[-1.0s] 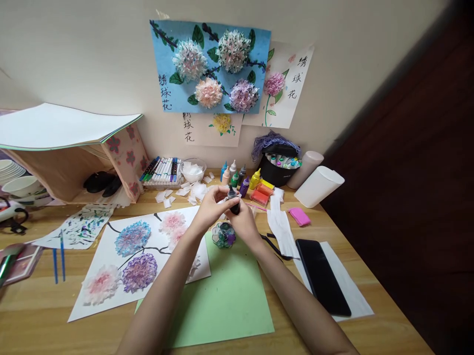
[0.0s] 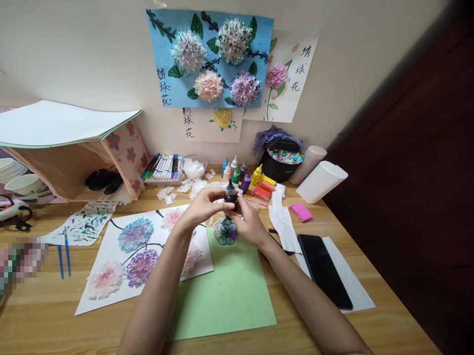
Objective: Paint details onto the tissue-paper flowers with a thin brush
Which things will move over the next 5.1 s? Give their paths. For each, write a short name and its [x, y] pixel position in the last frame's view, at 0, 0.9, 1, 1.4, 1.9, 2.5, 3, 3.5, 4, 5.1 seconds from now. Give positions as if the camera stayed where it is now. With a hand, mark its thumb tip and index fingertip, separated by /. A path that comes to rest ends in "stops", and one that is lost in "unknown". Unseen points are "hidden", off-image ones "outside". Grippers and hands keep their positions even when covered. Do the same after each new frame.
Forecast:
black paint bottle: [230, 199] [229, 206] [229, 204] [230, 205] [230, 202] [236, 199] [206, 181] [180, 194] [178, 200] [178, 200]
translucent nozzle cap: [230, 186] [223, 192] [224, 190] [224, 192] [204, 178] [201, 180] [106, 235] [73, 240] outside [26, 248]
thin blue paintbrush: [67, 252] [67, 252] [67, 252] [67, 252] [67, 252] [67, 252] [67, 252] [67, 252] [67, 252] [73, 241]
left hand: [236, 206]/[239, 194] [235, 195]/[229, 188] [231, 191]/[231, 180] [225, 191]/[226, 187] [197, 172]/[201, 174] [191, 179]/[198, 179] [96, 238]/[100, 229] [65, 241]/[64, 237] outside [21, 249]/[12, 252]
right hand: [226, 210]/[227, 207] [223, 212]/[224, 204] [223, 212]/[224, 204] [223, 213]/[225, 204] [223, 213]/[226, 203] [228, 208]/[232, 197] [196, 186]/[201, 181] [174, 202]/[179, 195] [94, 242]/[100, 243] [73, 243]/[67, 248]

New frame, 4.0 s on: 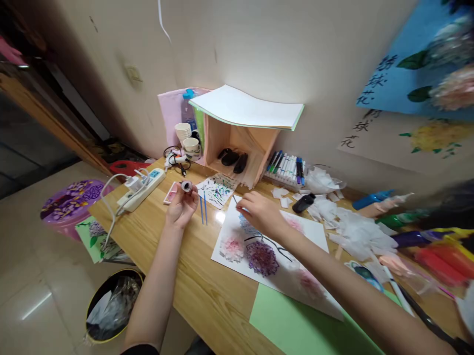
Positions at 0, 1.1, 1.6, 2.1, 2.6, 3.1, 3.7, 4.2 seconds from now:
translucent nozzle cap: [187, 186] [195, 186] [201, 187] [200, 187] [201, 187] [200, 186] [224, 206] [227, 206]
thin blue paintbrush: [205, 206] [218, 196] [225, 190] [225, 204] [228, 191] [228, 183] [282, 225] [269, 218]
left hand: [179, 179]/[184, 181] [191, 185]/[190, 185] [198, 185]/[196, 185] [198, 183]/[197, 185] [198, 184]/[197, 186] [195, 184]/[194, 186] [220, 196]/[224, 202] [222, 196]/[225, 202]
right hand: [240, 208]/[240, 210] [222, 199]/[215, 199] [226, 191]/[221, 195] [225, 206]/[220, 209] [223, 190]/[222, 197] [229, 181]/[227, 187] [272, 226]/[261, 224] [263, 218]/[252, 220]

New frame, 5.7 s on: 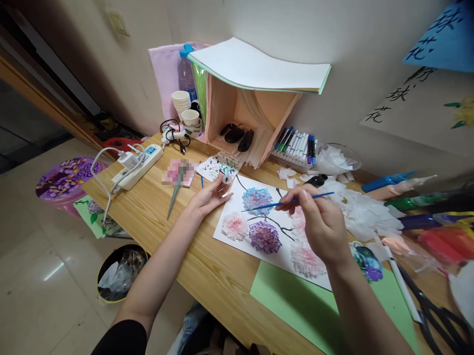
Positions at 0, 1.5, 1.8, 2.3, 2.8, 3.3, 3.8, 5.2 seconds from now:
translucent nozzle cap: [227, 178] [225, 186] [229, 191] [236, 194] [239, 195] [244, 193] stops
thin blue paintbrush: [287, 202] [365, 284] [341, 267] [349, 264] [376, 280] [365, 243] hidden [277, 211]
left hand: [222, 175]/[222, 178] [225, 182]/[226, 182] [230, 190]/[230, 187] [235, 191]/[235, 189] [240, 190]/[238, 191] [242, 187]/[241, 191] [246, 189]/[243, 192] [244, 187]/[245, 192]
right hand: [300, 192]/[283, 203] [402, 296]/[397, 295] [385, 277]/[371, 274] [394, 275]/[382, 271] [422, 285]/[402, 281] [363, 237]/[342, 240] unknown

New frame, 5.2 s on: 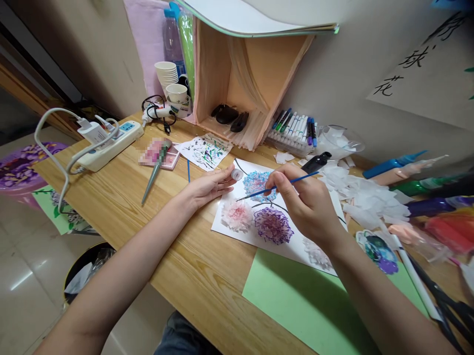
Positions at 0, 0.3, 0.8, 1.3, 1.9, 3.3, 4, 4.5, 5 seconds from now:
thin blue paintbrush: [277, 186] [278, 187] [276, 185] [279, 183] [274, 185] [303, 175] [302, 178] [279, 193] [273, 196]
right hand: [273, 176]/[267, 191] [274, 177]/[267, 192] [274, 173]/[268, 189] [278, 170]/[270, 187] [273, 174]/[267, 189] [308, 163]/[287, 178] [304, 170]/[285, 181] [279, 183]/[269, 200] [269, 186]/[262, 202]

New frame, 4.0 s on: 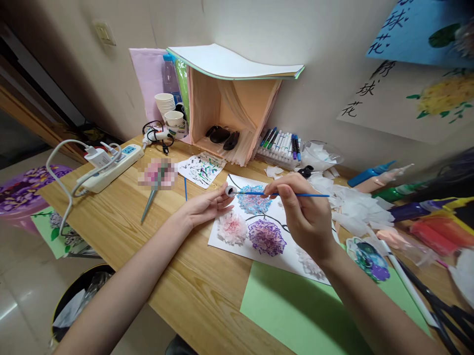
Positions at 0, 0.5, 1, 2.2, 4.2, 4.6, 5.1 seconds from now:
thin blue paintbrush: [280, 194] [264, 207] [259, 211] [257, 206] [306, 214] [293, 209] [288, 203]
right hand: [281, 187]/[268, 197] [263, 198]/[256, 214] [255, 202]/[251, 216] [255, 198]/[249, 210] [312, 203]/[280, 216] [299, 203]/[273, 211] [293, 198]/[270, 207]

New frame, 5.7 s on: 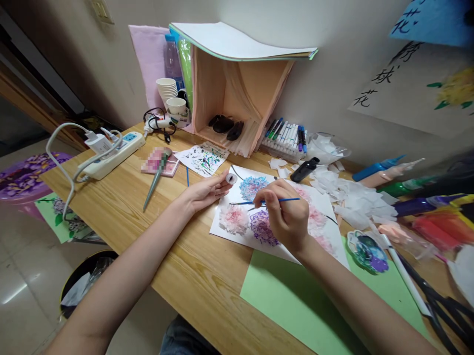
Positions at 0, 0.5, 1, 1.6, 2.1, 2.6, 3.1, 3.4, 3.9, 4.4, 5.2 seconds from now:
thin blue paintbrush: [264, 201] [261, 203] [282, 198] [286, 193] [285, 193] [318, 200] [274, 219] [269, 217] [272, 215] [273, 212] [268, 211]
right hand: [265, 193]/[255, 207] [262, 194]/[254, 210] [289, 188]/[268, 202] [282, 189]/[268, 195] [284, 188]/[269, 195] [346, 197]/[293, 196] [272, 215]/[261, 221] [268, 214]/[257, 219] [272, 211]/[259, 218] [275, 208]/[263, 215] [268, 208]/[258, 214]

